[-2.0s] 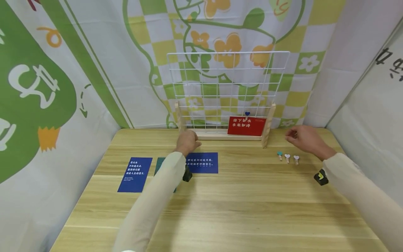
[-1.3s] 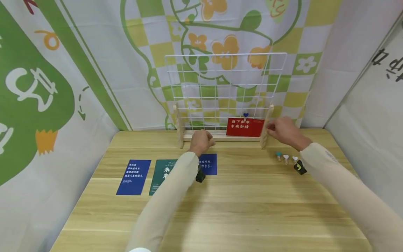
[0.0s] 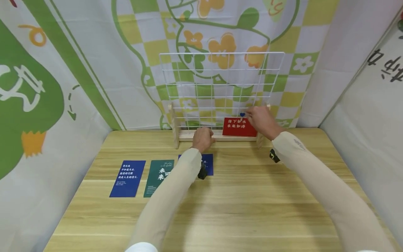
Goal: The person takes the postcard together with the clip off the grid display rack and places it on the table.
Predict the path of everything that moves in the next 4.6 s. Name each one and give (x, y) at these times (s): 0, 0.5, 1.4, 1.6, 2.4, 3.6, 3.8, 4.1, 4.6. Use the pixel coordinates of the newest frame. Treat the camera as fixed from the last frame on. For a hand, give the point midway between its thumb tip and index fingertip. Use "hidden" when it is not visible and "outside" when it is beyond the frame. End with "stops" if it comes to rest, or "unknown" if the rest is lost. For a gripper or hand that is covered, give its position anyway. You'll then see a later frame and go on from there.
left hand: (209, 137) (212, 135) (215, 134) (216, 134) (218, 131) (217, 131) (217, 131) (216, 132) (212, 134)

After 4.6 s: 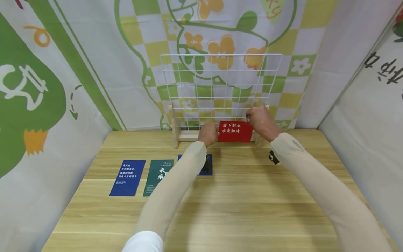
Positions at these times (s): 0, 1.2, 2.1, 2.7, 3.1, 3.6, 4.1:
red postcard with white text: (235, 132) (221, 137) (208, 144) (205, 147) (201, 150) (198, 156) (194, 164)
blue heart wooden clip: (248, 117) (268, 125) (281, 133) (288, 137) (293, 142) (296, 148) (300, 153)
left hand: (212, 134) (196, 140) (183, 149) (181, 151) (178, 154) (175, 160) (170, 168)
right hand: (242, 116) (259, 122) (273, 130) (280, 134) (284, 139) (288, 145) (293, 150)

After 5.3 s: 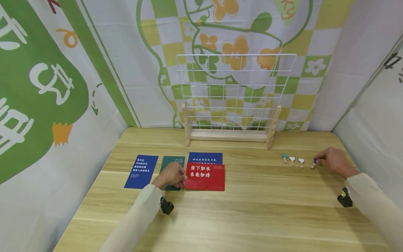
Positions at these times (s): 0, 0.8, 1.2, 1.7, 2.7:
red postcard with white text: (205, 176) (206, 185) (205, 187) (203, 188) hidden
left hand: (181, 179) (181, 186) (180, 188) (178, 189) unknown

